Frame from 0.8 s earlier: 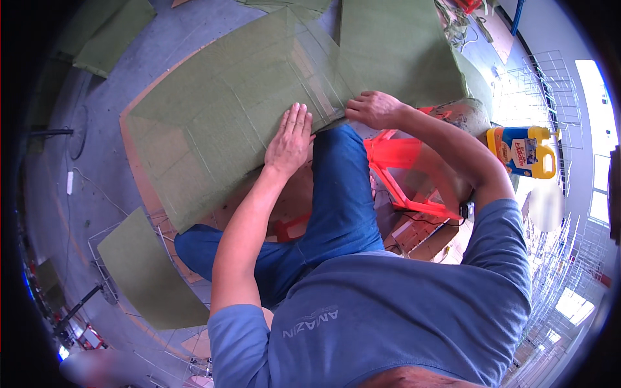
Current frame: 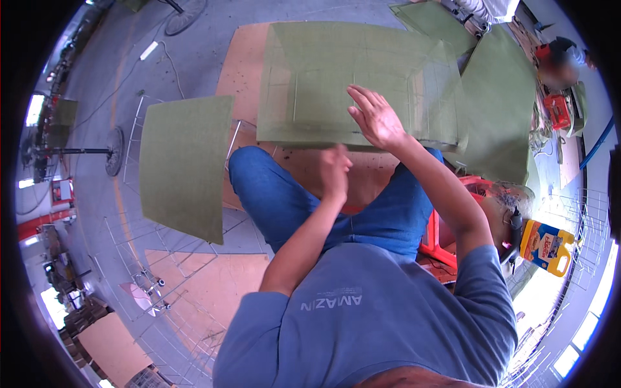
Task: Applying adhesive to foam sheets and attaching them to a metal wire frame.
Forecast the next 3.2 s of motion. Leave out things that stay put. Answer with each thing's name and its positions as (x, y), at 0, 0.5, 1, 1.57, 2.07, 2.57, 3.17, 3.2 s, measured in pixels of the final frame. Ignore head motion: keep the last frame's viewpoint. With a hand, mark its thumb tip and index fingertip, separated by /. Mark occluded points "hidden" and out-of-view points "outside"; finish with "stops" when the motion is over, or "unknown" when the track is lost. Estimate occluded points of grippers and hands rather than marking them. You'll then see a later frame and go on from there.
green foam sheet: (357, 85) (349, 87) (341, 84) (339, 82) (339, 85) (353, 84) (355, 78) (359, 77)
left hand: (344, 147)/(342, 153) (306, 142)/(310, 138) (275, 140)/(277, 139) (297, 149)/(298, 145) (250, 147)/(246, 142) (283, 140)/(277, 140) (304, 139)/(298, 139) (306, 136)/(303, 136)
right hand: (351, 110)/(351, 88) (317, 142)/(308, 120) (317, 137)/(310, 114) (277, 142)/(272, 135) (281, 145)/(279, 130) (300, 143)/(296, 136) (326, 139)/(314, 132) (334, 138)/(318, 128)

